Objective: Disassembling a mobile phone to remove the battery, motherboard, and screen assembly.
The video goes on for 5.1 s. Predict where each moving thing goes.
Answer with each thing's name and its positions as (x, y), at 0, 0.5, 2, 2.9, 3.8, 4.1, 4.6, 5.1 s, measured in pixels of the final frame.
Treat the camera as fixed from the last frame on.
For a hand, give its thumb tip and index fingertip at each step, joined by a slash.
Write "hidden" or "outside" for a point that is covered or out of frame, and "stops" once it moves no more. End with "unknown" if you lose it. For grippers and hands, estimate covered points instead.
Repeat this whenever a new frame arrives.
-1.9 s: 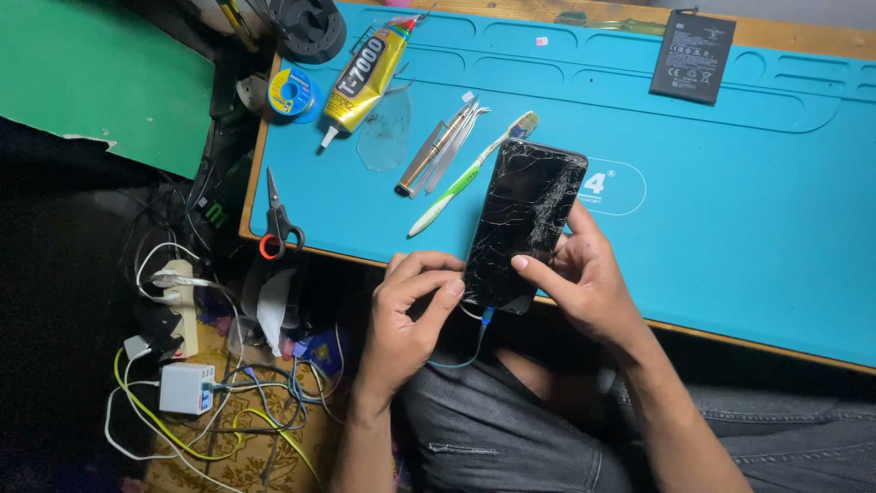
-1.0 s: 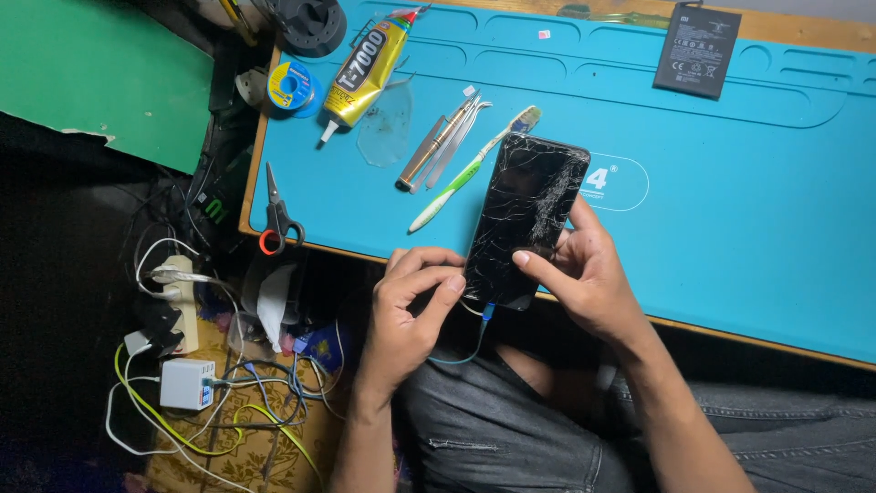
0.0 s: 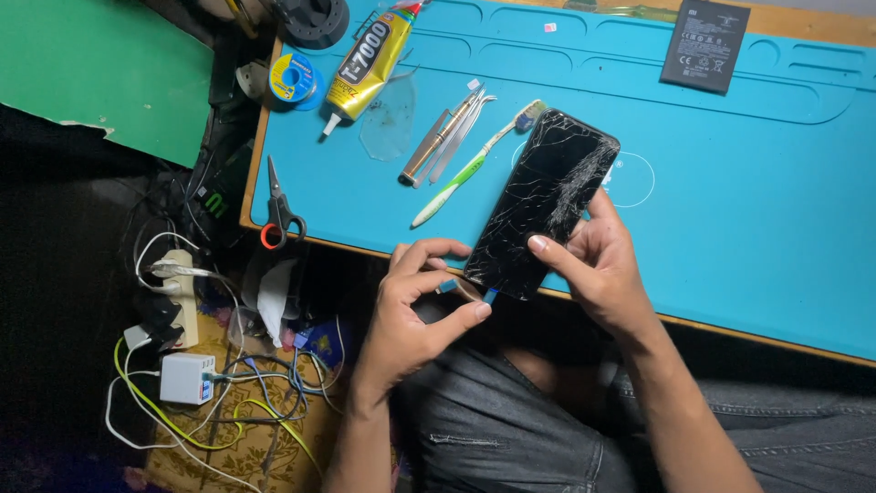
left hand: (493, 312)/(480, 301) (482, 303)/(439, 238) (494, 321)/(501, 319) stops
right hand: (541, 244)/(559, 174) (540, 250)/(561, 175) (527, 262)/(537, 186) stops

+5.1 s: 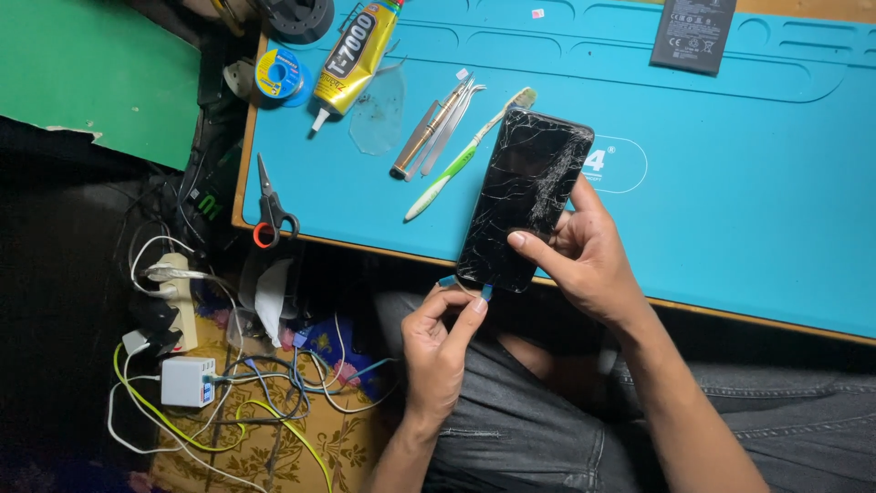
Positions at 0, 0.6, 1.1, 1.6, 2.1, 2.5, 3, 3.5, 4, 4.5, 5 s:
smartphone with cracked screen: (526, 200) (526, 197) (526, 195) (526, 193) (532, 188) (540, 187) (690, 243) (766, 254) (770, 298) (775, 286) (787, 271)
blue multi-plug charging cable: (485, 296) (483, 295) (484, 292) (481, 291) (477, 297) (350, 328) (355, 336) stops
green phone back cover: hidden hidden hidden hidden hidden hidden (683, 243) (766, 254) (766, 299) (770, 287) (779, 272)
left hand: (483, 307)/(490, 305) (483, 306)/(490, 301) (486, 306)/(491, 301) (483, 304)/(485, 302) (486, 311)/(488, 313) (360, 336)/(367, 339) (409, 288)/(409, 281) (675, 221)/(702, 176) (734, 232)/(764, 200) (726, 214)/(748, 206) (727, 201)/(747, 189)
right hand: (516, 244)/(528, 169) (517, 241)/(528, 164) (518, 239)/(529, 161) (520, 238)/(529, 162) (530, 230)/(543, 160) (535, 230)/(546, 158) (734, 232)/(634, 173) (837, 233)/(674, 202) (763, 296)/(700, 222) (765, 284)/(706, 217) (765, 264)/(709, 204)

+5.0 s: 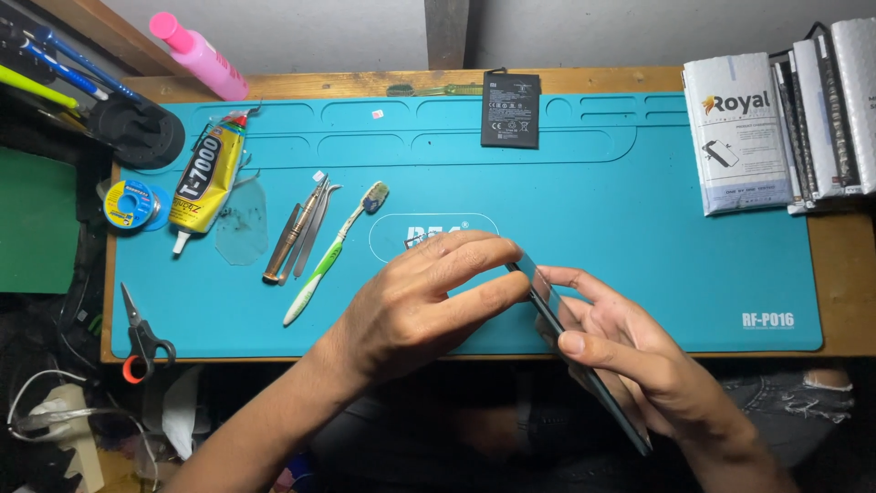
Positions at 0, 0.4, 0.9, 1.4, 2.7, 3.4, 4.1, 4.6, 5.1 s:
smartphone with cracked screen: (578, 349) (579, 315) (556, 241) (547, 223) (555, 227) (560, 202) (573, 198) (574, 195) (531, 232)
green phone back cover: (572, 351) (575, 318) (553, 243) (544, 225) (532, 230) (532, 198) (551, 196) (560, 194) hidden
left hand: (509, 296)/(520, 284) (524, 264)/(532, 248) (556, 283)/(522, 192) (556, 271)/(532, 189) (517, 207)/(533, 187) (529, 217)/(538, 220) (531, 293)/(550, 286) (543, 300)/(556, 264) (439, 237)/(466, 236)
right hand: (565, 341)/(526, 278) (570, 293)/(530, 244) (566, 216)/(529, 192) (560, 195)/(521, 184) (532, 214)/(563, 143) (527, 182)/(570, 125) (541, 179)/(584, 127) (565, 165)/(592, 131) (529, 341)/(540, 141)

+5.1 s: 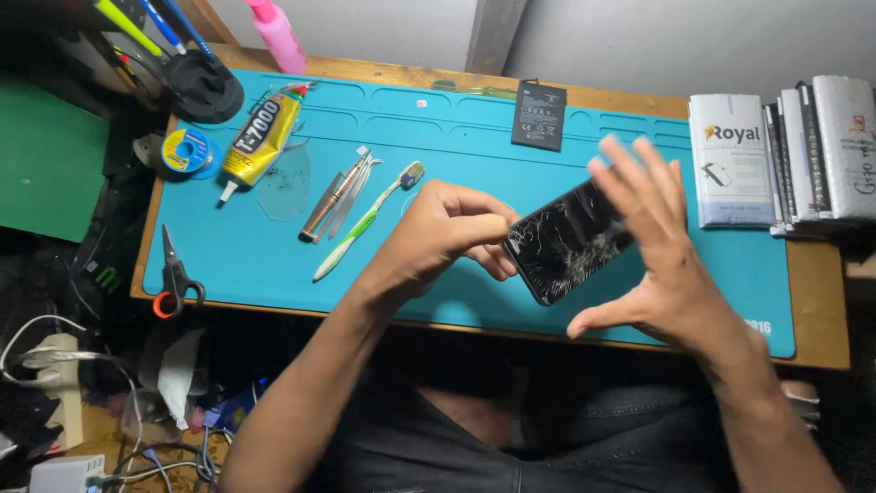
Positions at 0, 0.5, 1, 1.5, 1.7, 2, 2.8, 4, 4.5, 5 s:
smartphone with cracked screen: (580, 238) (584, 245) (574, 238) (557, 240) (558, 233) (560, 229) (595, 216) (573, 224) (572, 226) (585, 223)
green phone back cover: hidden hidden hidden hidden hidden hidden (581, 215) (549, 205) (566, 223) (580, 222)
left hand: (505, 233)/(523, 237) (519, 254)/(535, 258) (523, 263)/(532, 246) (497, 210)/(512, 211) (503, 207)/(520, 202) (515, 196)/(526, 189) (563, 256)/(575, 242) (562, 232)/(558, 198) (556, 293)/(558, 250) (535, 305)/(555, 257)
right hand: (563, 334)/(598, 167) (571, 292)/(567, 204) (551, 280)/(560, 198) (532, 273)/(550, 191) (532, 246)/(548, 181) (544, 217)/(556, 175) (586, 190)/(599, 163) (525, 256)/(595, 170) (588, 232)/(563, 204) (566, 267)/(599, 189)

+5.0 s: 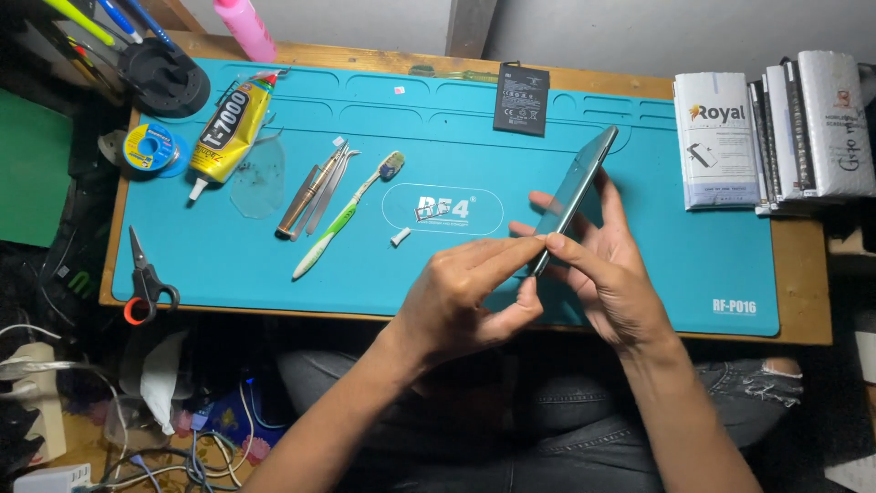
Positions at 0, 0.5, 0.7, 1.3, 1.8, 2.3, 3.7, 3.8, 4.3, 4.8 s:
smartphone with cracked screen: (574, 200) (566, 199) (546, 224) (544, 235) (545, 231) (545, 239) (546, 249) (545, 256) (539, 262) (558, 232)
green phone back cover: (568, 199) (563, 199) (541, 223) (534, 235) (532, 231) (529, 238) hidden hidden hidden (545, 232)
left hand: (523, 290)/(542, 239) (524, 274)/(540, 221) (535, 238)/(549, 155) (537, 186)/(548, 142) (536, 189)/(545, 146) (525, 170)/(531, 165) (503, 221)/(505, 218) (501, 230)/(499, 228) (485, 221)/(489, 223) (530, 200)/(539, 155)
right hand: (554, 247)/(588, 162) (544, 273)/(589, 157) (529, 289)/(571, 163) (532, 300)/(554, 173) (532, 299)/(555, 171) (533, 307)/(549, 176) (578, 300)/(547, 205) (575, 300)/(544, 213) (580, 306)/(534, 219) (563, 311)/(568, 193)

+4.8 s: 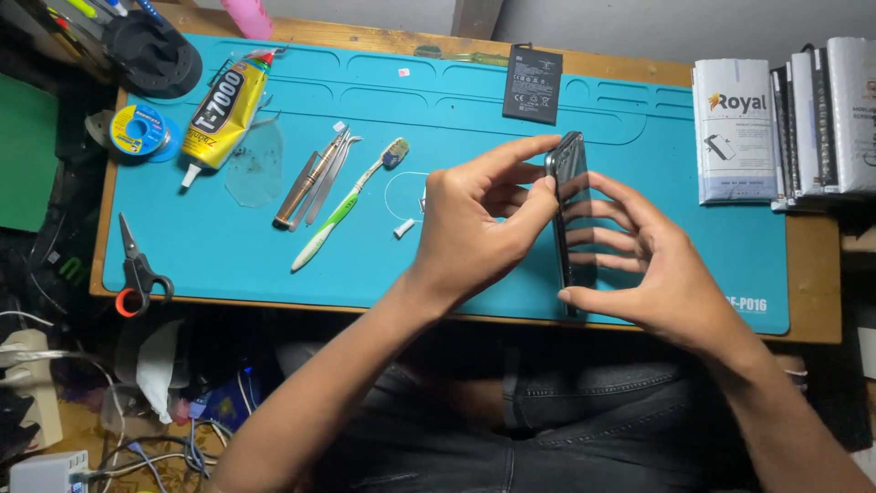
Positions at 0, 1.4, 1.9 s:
smartphone with cracked screen: (572, 223) (618, 216) (616, 220)
green phone back cover: (558, 223) (603, 212) (577, 184)
left hand: (546, 190)/(557, 140) (604, 297)/(596, 218) (555, 265)/(557, 206)
right hand: (572, 305)/(581, 180) (610, 281)/(588, 198) (623, 280)/(599, 200)

